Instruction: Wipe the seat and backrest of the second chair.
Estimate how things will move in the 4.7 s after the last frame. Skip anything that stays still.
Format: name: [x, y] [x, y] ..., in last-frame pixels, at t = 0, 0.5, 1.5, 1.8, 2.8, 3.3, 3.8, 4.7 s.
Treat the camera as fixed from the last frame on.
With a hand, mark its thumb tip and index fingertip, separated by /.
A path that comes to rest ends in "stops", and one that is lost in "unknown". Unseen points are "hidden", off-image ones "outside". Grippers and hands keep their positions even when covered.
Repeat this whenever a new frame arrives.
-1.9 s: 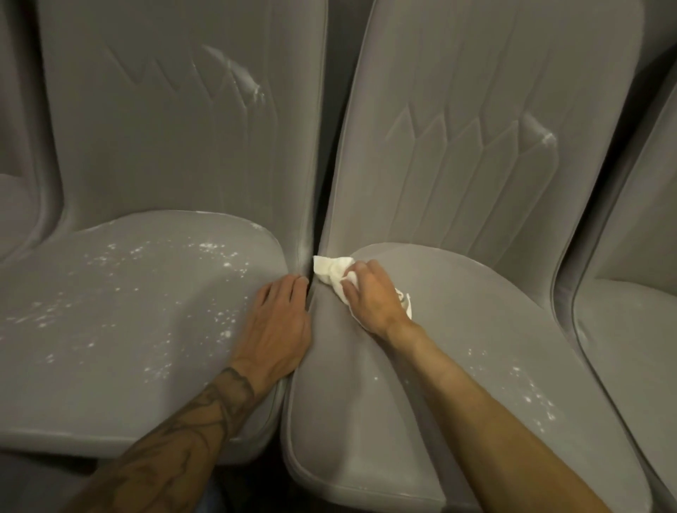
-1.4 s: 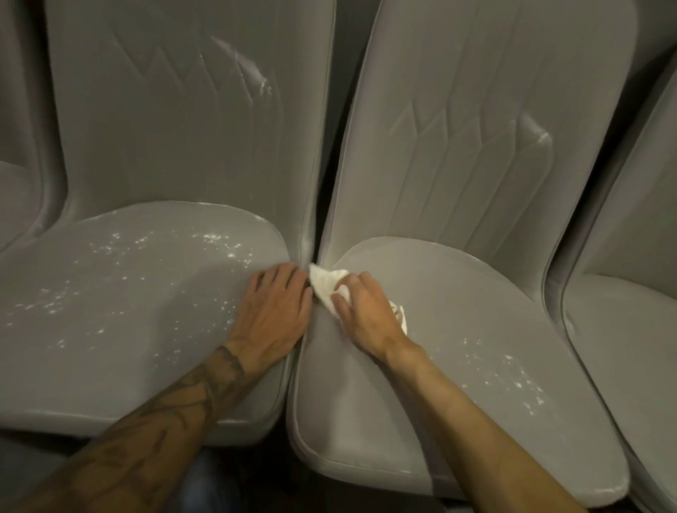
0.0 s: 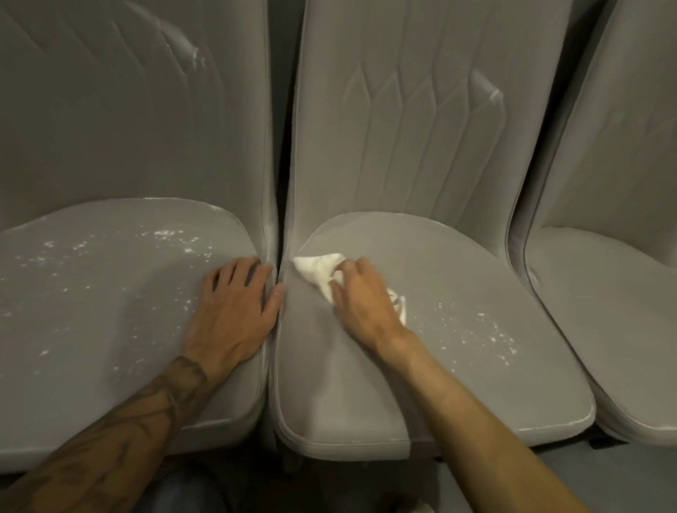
white cleaning cloth: [327, 273] [363, 265] [381, 267] [392, 270] [478, 265] [477, 281] [463, 300] [419, 294]
left hand: [277, 288]/[264, 275] [282, 291]/[265, 275] [283, 291]/[266, 275] stops
right hand: [338, 278]/[345, 271] [372, 272]/[379, 265] [391, 275]/[397, 267] [404, 276]/[407, 270] [487, 270]/[493, 269] [481, 291]/[484, 286] [476, 310]/[475, 304] [431, 302]/[431, 292]

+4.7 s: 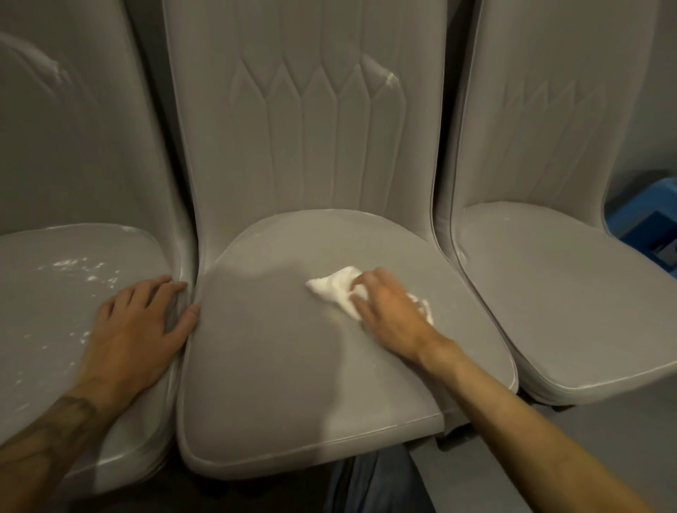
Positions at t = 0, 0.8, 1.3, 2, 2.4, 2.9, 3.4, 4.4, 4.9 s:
white cleaning cloth: [342, 289] [226, 309] [210, 300] [182, 404] [169, 406] [219, 369] [293, 339] [459, 316] [485, 317]
left hand: [196, 308]/[182, 291] [186, 308]/[180, 291] [173, 308]/[180, 293] [171, 306]/[178, 293] [178, 305]/[179, 295] [184, 325]/[182, 312] [186, 329]/[179, 325] [193, 329]/[179, 318] [190, 320]/[178, 314]
right hand: [353, 296]/[355, 286] [243, 314]/[248, 302] [223, 299]/[227, 287] [188, 413]/[196, 398] [174, 439]/[182, 410] [232, 379]/[236, 362] [309, 351]/[315, 341] [470, 337]/[476, 337] [487, 332]/[494, 330]

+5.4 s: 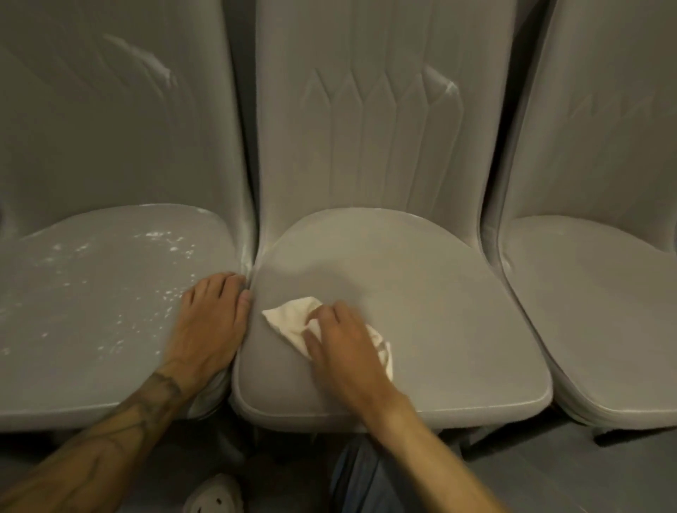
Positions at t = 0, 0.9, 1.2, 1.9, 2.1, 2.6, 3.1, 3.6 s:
white cleaning cloth: [297, 320] [254, 258] [245, 304] [244, 310] [243, 331] [251, 383] [309, 385] [385, 384]
left hand: [242, 291]/[238, 290] [212, 294]/[216, 278] [206, 291]/[217, 278] [252, 263]/[258, 253] [256, 263]/[262, 255] [258, 268]/[260, 258] stops
right hand: [310, 329]/[318, 319] [257, 258]/[269, 253] [247, 312]/[257, 311] [243, 320]/[252, 321] [238, 343]/[246, 341] [238, 406]/[249, 396] [301, 402]/[310, 401] [380, 393]/[387, 395]

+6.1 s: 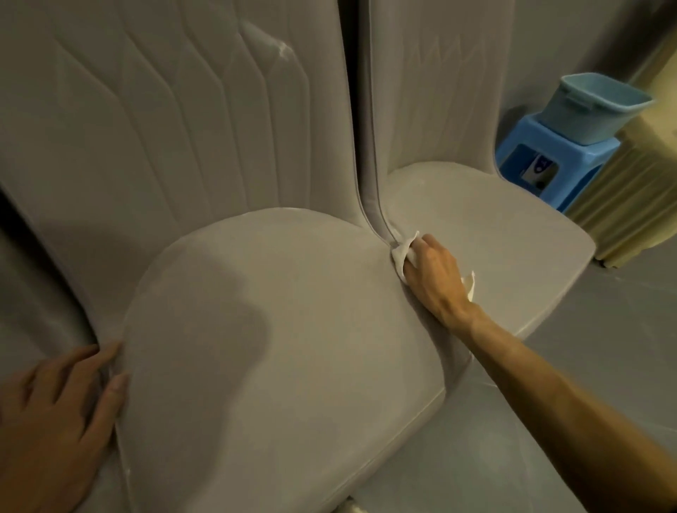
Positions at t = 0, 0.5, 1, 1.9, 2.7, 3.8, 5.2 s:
white cleaning cloth: [405, 257] [399, 271] [372, 226] [282, 210] [262, 210] [160, 265] [126, 330]
left hand: [92, 407]/[89, 364] [116, 384]/[112, 362] [128, 373]/[117, 362] [117, 367]/[114, 359] [116, 381]/[116, 355] [110, 381]/[113, 353] [90, 383]/[100, 358]
right hand: [405, 247]/[412, 263] [389, 277]/[405, 274] [371, 232]/[377, 230] [285, 215]/[291, 216] [263, 217]/[268, 219] [163, 273]/[160, 263] [129, 340]/[128, 336]

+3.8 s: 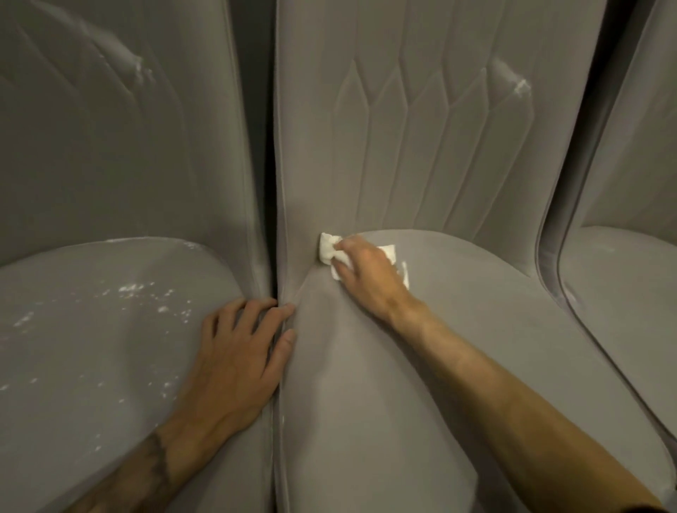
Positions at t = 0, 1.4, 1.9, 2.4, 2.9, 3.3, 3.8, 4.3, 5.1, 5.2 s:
white cleaning cloth: [336, 252] [306, 297] [313, 277] [330, 253] [310, 279] [412, 162] outside outside outside outside
left hand: [285, 335]/[286, 313] [270, 330]/[277, 313] [268, 332]/[275, 318] [267, 332]/[276, 317] [289, 302]/[283, 277] [321, 127]/[282, 75] [316, 69]/[281, 8] stops
right hand: [338, 260]/[336, 251] [306, 306]/[306, 303] [310, 286]/[310, 279] [329, 258]/[322, 255] [313, 288]/[300, 284] [414, 175]/[411, 166] outside outside outside outside

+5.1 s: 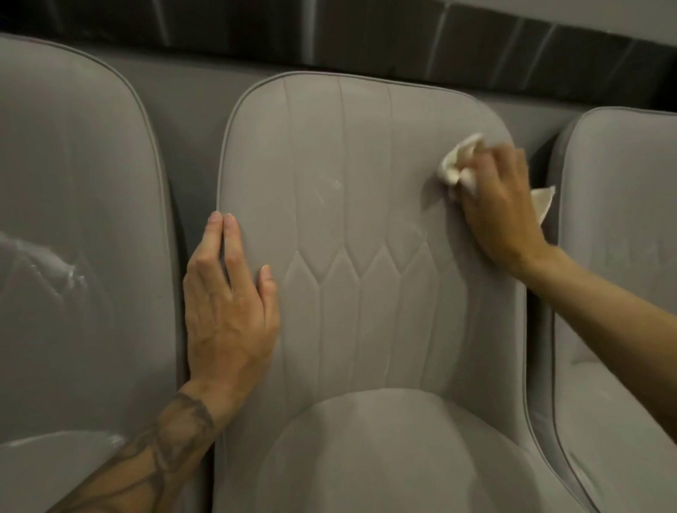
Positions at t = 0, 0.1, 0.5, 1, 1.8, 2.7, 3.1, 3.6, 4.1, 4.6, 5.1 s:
white cleaning cloth: [462, 165] [472, 150] [481, 107] [455, 191] [416, 386] [404, 274] [412, 193] [400, 233] [385, 289] [367, 357] [374, 240]
right hand: [459, 178]/[468, 163] [460, 166]/[474, 155] [468, 125]/[483, 108] [456, 206]/[462, 194] [435, 387]/[425, 380] [402, 281]/[409, 269] [404, 207]/[418, 191] [396, 246]/[401, 231] [381, 299]/[386, 286] [371, 361]/[370, 351] [368, 247]/[383, 243]

